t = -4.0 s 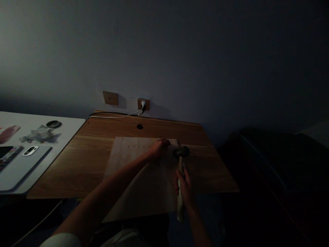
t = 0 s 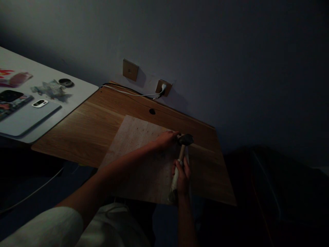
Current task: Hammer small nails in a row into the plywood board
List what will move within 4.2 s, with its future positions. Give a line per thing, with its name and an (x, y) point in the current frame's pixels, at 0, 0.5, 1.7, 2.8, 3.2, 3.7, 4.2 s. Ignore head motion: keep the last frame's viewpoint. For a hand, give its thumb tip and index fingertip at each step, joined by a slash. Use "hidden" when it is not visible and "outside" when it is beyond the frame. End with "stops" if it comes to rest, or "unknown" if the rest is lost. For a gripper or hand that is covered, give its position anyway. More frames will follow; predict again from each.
left hand: (175, 140)/(180, 135) (176, 140)/(180, 136) (165, 154)/(169, 150) (168, 139)/(172, 139) (169, 139)/(172, 140) (168, 138)/(173, 133) (169, 138)/(174, 133)
right hand: (176, 159)/(177, 158) (176, 159)/(177, 158) (180, 160)/(180, 157) (179, 160)/(179, 157) (175, 157)/(174, 157) (171, 158)/(172, 153) (172, 157)/(171, 155)

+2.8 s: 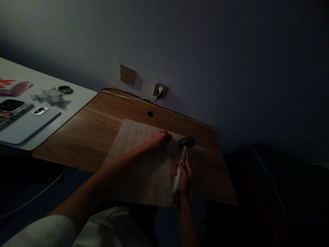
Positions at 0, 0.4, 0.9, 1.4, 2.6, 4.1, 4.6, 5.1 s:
black-headed mallet with wooden handle: (181, 165) (176, 161) stops
left hand: (168, 141)/(171, 140) (169, 141)/(171, 141) (167, 140)/(172, 135) (168, 140)/(173, 135) (165, 150)/(168, 146) (161, 143)/(163, 145) (159, 137)/(160, 140) (163, 138)/(166, 140)
right hand: (179, 161)/(179, 158) (174, 158)/(173, 158) (171, 159)/(171, 154) (171, 159)/(171, 156) stops

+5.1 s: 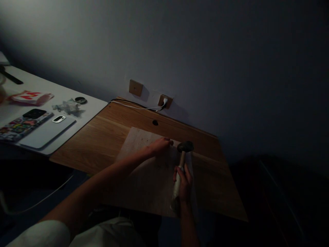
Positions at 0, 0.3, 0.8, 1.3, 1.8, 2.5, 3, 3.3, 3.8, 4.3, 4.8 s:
black-headed mallet with wooden handle: (180, 171) (179, 170) (175, 170) (175, 170) (180, 171) (179, 171) (179, 170) (178, 171) (172, 166) (168, 167) (167, 167)
left hand: (167, 146)/(171, 148) (167, 147)/(170, 149) (166, 146)/(171, 140) (166, 146)/(171, 142) (168, 168)/(169, 162) (163, 144)/(164, 145) (160, 143)/(164, 143) (162, 145)/(162, 146) (160, 144)/(165, 142) (161, 144)/(165, 139) (160, 144)/(165, 140)
right hand: (178, 166)/(177, 165) (176, 169)/(175, 167) (172, 170)/(170, 167) (170, 169)/(170, 164) (177, 169)/(177, 164) (176, 168)/(175, 165) (176, 168)/(176, 163) (175, 168)/(175, 165) (169, 165)/(167, 161) (165, 166)/(163, 162) (163, 167)/(164, 158)

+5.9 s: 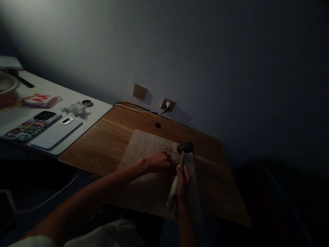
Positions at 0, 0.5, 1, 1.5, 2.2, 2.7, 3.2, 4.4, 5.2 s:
black-headed mallet with wooden handle: (179, 170) (178, 170) (178, 170) (178, 170) (174, 169) (165, 164) (180, 178) (185, 192) (183, 191)
left hand: (169, 166)/(171, 168) (159, 149)/(161, 151) (158, 146)/(159, 149) (159, 144)/(162, 145) (158, 146)/(163, 140) (156, 145)/(161, 137) (157, 146)/(162, 139) (151, 144)/(156, 142) (152, 145)/(156, 144)
right hand: (177, 166)/(180, 160) (176, 166)/(176, 166) (175, 166)/(175, 167) (175, 166)/(174, 166) (169, 166)/(170, 167) (159, 162)/(160, 157) (177, 170)/(178, 167) (179, 184)/(179, 188) (178, 182)/(178, 187)

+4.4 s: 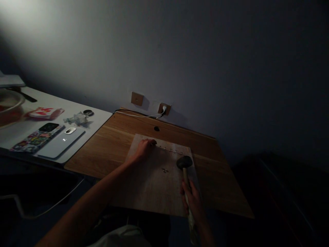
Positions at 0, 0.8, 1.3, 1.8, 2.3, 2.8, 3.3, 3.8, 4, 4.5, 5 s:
black-headed mallet with wooden handle: (187, 189) (185, 188) (166, 166) (163, 164) (171, 169) (182, 185) (181, 185) (181, 186) (181, 185) (161, 165) (159, 164)
right hand: (181, 182)/(182, 186) (180, 180)/(181, 185) (161, 161)/(162, 165) (158, 158)/(160, 162) (165, 163)/(166, 168) (177, 178)/(178, 176) (177, 179)/(177, 179) (177, 178)/(177, 182) (176, 178)/(176, 182) (157, 160)/(158, 164) (154, 157)/(155, 160)

